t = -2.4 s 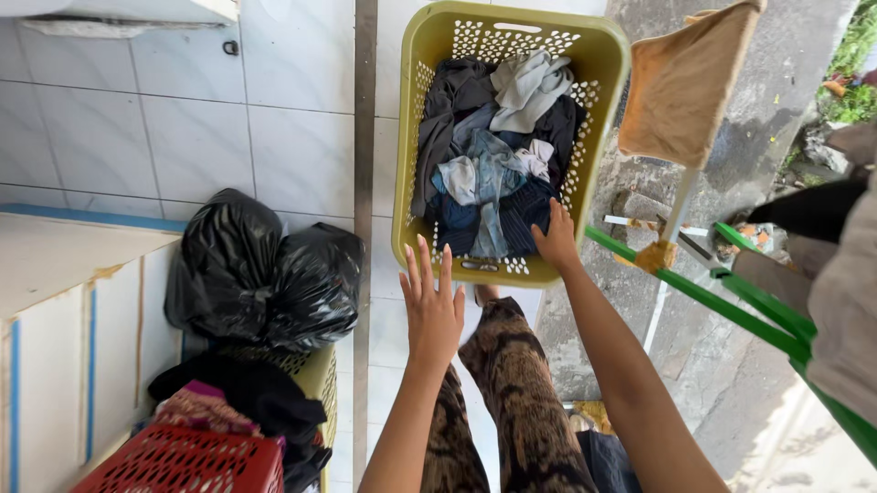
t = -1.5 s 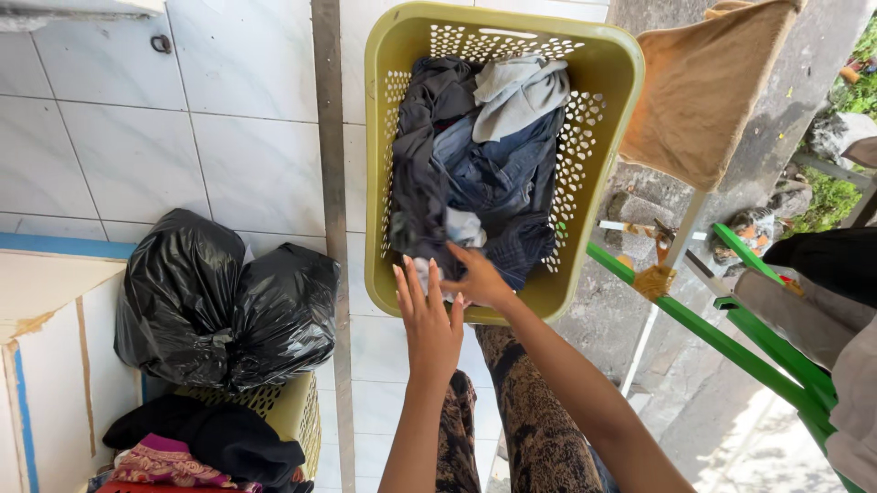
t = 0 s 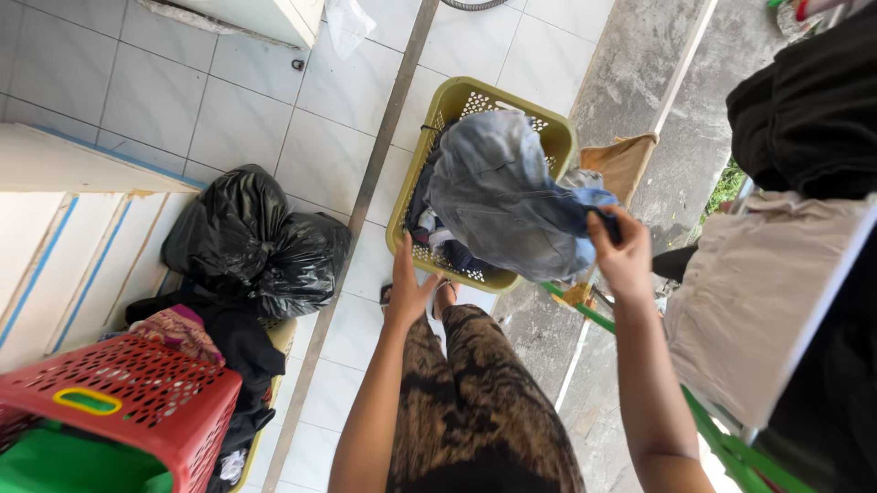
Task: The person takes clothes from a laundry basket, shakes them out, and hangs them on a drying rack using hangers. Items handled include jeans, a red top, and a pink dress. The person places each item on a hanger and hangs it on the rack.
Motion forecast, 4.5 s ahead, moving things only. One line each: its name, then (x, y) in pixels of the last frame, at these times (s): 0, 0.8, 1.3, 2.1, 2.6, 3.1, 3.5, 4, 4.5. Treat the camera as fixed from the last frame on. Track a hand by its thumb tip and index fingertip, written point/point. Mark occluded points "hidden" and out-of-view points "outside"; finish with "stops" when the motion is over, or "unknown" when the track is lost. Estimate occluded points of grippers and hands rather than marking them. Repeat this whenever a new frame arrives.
blue denim jeans: (510, 199) (503, 258) (579, 175) (551, 133) (684, 122) (468, 262) (618, 148) (473, 262) (591, 298)
left hand: (439, 274)/(408, 234) (557, 189)/(571, 181) (421, 144)/(431, 106) outside (268, 98)/(198, 6) (312, 171)/(337, 148) (343, 161)/(354, 104) (329, 194)/(344, 180) (427, 119)/(439, 125)
right hand: (592, 219)/(588, 222) (585, 219)/(639, 188) (778, 139)/(758, 142) (767, 206)/(815, 162) (875, 240)/outside (625, 285)/(615, 259) (754, 303)/(834, 266) (608, 317)/(606, 296) (802, 401)/(791, 394)

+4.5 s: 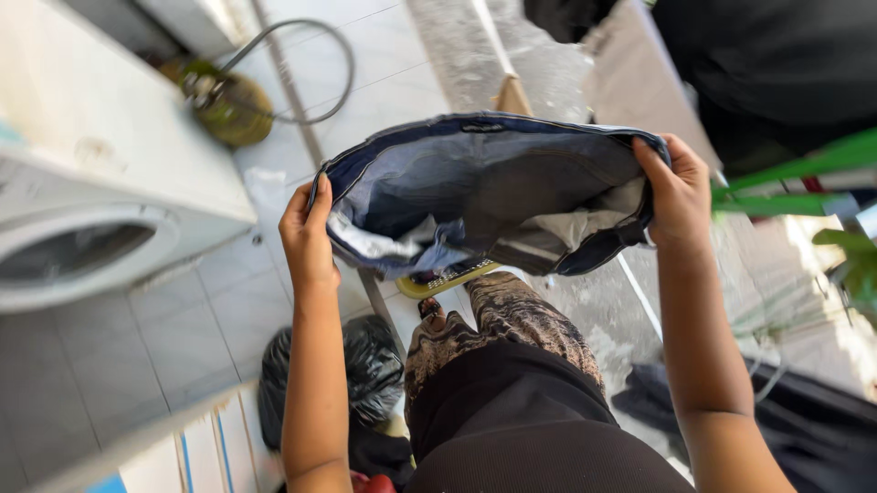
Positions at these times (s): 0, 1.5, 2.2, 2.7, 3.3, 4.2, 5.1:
blue denim jeans: (486, 194) (745, 467) (727, 465) (711, 464) (713, 449) (723, 446) (676, 485)
white wire hanger: hidden hidden hidden hidden hidden (839, 351) outside
left hand: (323, 184)/(334, 183) (692, 404)/(692, 404) (667, 399)/(668, 397) (647, 400)/(650, 394) (660, 390)/(662, 384) (685, 380)/(687, 373) (727, 484)/(718, 451)
right hand: (642, 143)/(635, 146) (778, 331)/(796, 336) (776, 334)/(805, 346) (783, 326)/(790, 334) (799, 362)/(824, 355) (853, 403)/outside outside

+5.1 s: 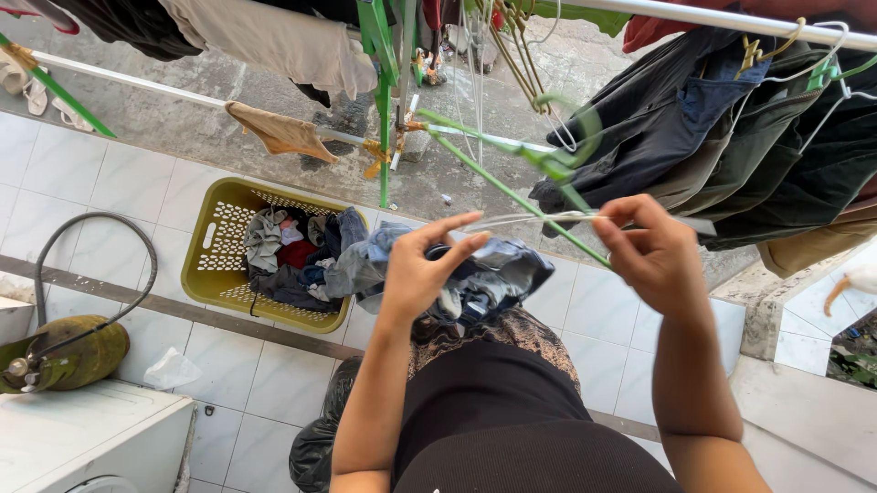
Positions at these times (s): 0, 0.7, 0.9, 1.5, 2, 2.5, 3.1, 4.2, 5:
blue denim jeans: (463, 277) (454, 266) (461, 261) (464, 250) (440, 248) (356, 255) (219, 309) (254, 313) (236, 260)
green plastic hanger: (534, 171) (457, 193) (451, 180) (468, 145) (429, 140) (407, 294) (269, 343) (78, 334) (23, 359)
white wire hanger: (575, 216) (617, 179) (669, 161) (580, 63) (539, 107) stops
left hand: (479, 240)/(473, 222) (414, 214)/(432, 228) (411, 211)/(431, 222) (414, 208)/(433, 221) (433, 231)/(402, 211) (290, 240)/(308, 235) (295, 338)/(283, 305) (132, 310)/(117, 328) (88, 318)/(78, 346)
right hand: (600, 224)/(602, 219) (712, 165)/(700, 176) (749, 129)/(735, 131) (586, 10)/(599, 22) (486, 126)/(474, 89) (475, 224)/(466, 223) (318, 217)/(319, 209) (381, 186)/(403, 104) (285, 103)/(283, 90)

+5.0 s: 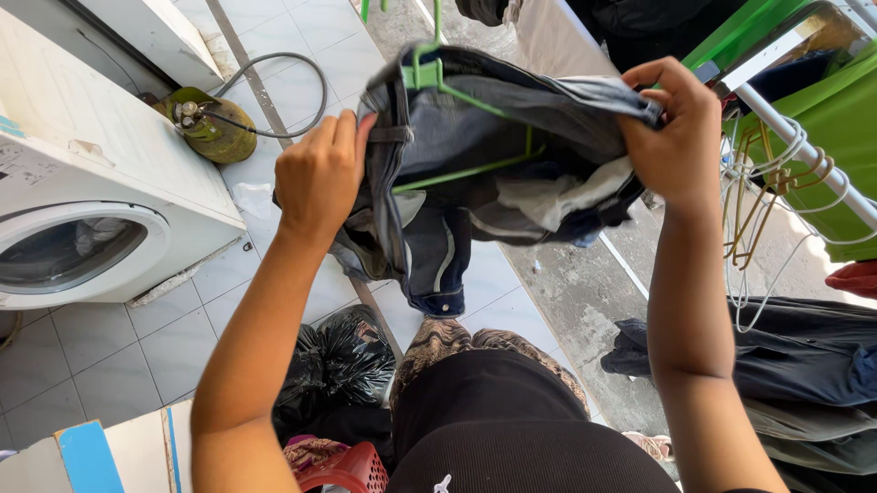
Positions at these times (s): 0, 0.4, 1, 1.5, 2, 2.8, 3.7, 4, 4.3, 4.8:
blue denim jeans: (480, 164) (459, 174) (486, 213) (507, 212) (564, 229) (672, 271) (675, 274) (664, 277) (653, 274) (608, 331)
green plastic hanger: (445, 103) (476, 107) (464, 161) (507, 146) (624, 197) (750, 238) (777, 237) (795, 244) (761, 266) (650, 333)
left hand: (373, 118)/(349, 129) (390, 141)/(370, 144) (392, 152)/(422, 126) (459, 187)/(448, 131) (538, 168)/(539, 156) (573, 276)/(582, 202) (563, 288)/(580, 267) (497, 300)/(510, 287) (518, 280)/(511, 272) (568, 325)/(581, 301)
right hand: (614, 99)/(623, 91) (498, 203)/(513, 193) (541, 186)/(545, 154) (569, 176)/(573, 135) (622, 257)/(636, 222) (711, 283)/(745, 267) (737, 286)/(764, 275) (760, 290)/(781, 282) (732, 304)/(750, 302) (641, 390)/(662, 375)

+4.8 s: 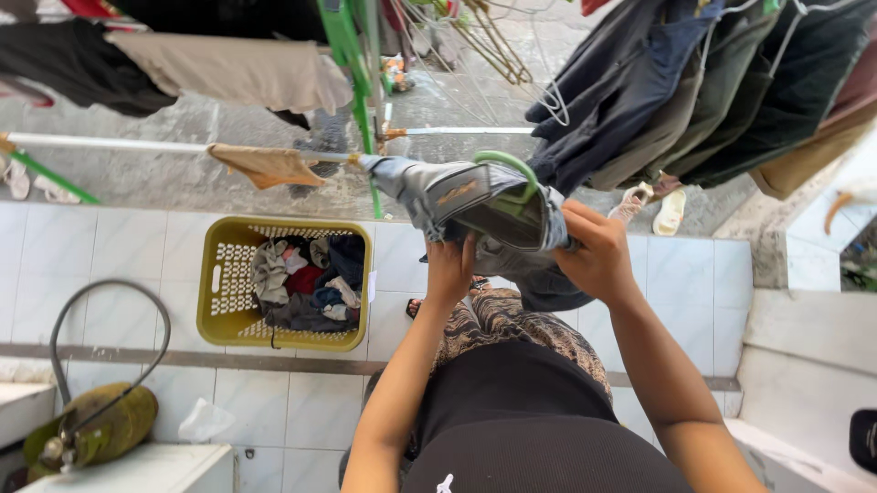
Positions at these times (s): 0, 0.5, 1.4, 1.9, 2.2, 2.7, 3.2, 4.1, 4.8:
blue denim jeans: (493, 219) (586, 282) (615, 187) (551, 179) (517, 176) (556, 150) (576, 143) (537, 116) (537, 127)
green plastic hanger: (510, 199) (649, 246) (706, 103) (607, 75) (581, 80) (649, 46) (650, 28) outside outside
left hand: (473, 239)/(460, 214) (512, 270)/(514, 230) (569, 179)/(571, 136) (518, 149)/(525, 98) (498, 140)/(497, 99) (495, 135)/(482, 98) (572, 116)/(565, 82) (549, 135)/(551, 102) (528, 176)/(501, 173)
right hand: (550, 240)/(547, 217) (641, 292)/(660, 271) (679, 155)/(692, 141) (595, 138)/(601, 121) (568, 137)/(575, 119) (619, 97)/(633, 86) (625, 86)/(636, 72) (585, 90)/(614, 55) (546, 185)/(556, 187)

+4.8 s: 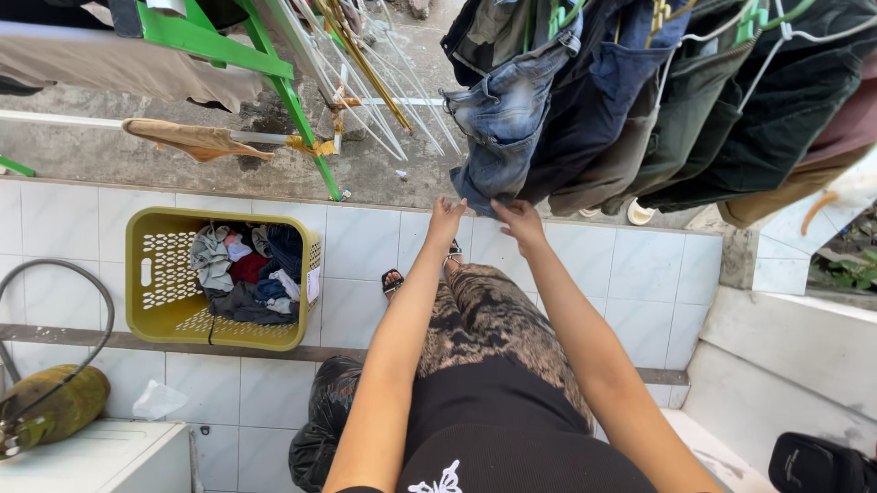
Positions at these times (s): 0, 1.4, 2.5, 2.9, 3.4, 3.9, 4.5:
blue denim jeans: (504, 110) (498, 69) (498, 69) (498, 69) (498, 69) (498, 69) hidden
left hand: (470, 190)/(444, 180) (506, 166)/(484, 116) (551, 111)/(509, 61) (470, 143)/(443, 88) (255, 279)/(192, 281) (219, 359)/(185, 368) (259, 337)/(242, 344)
right hand: (490, 202)/(504, 200) (562, 176)/(564, 165) (573, 125)/(628, 91) (504, 113)/(543, 52) (245, 276)/(201, 230) (200, 294)/(159, 269) (219, 337)/(177, 332)

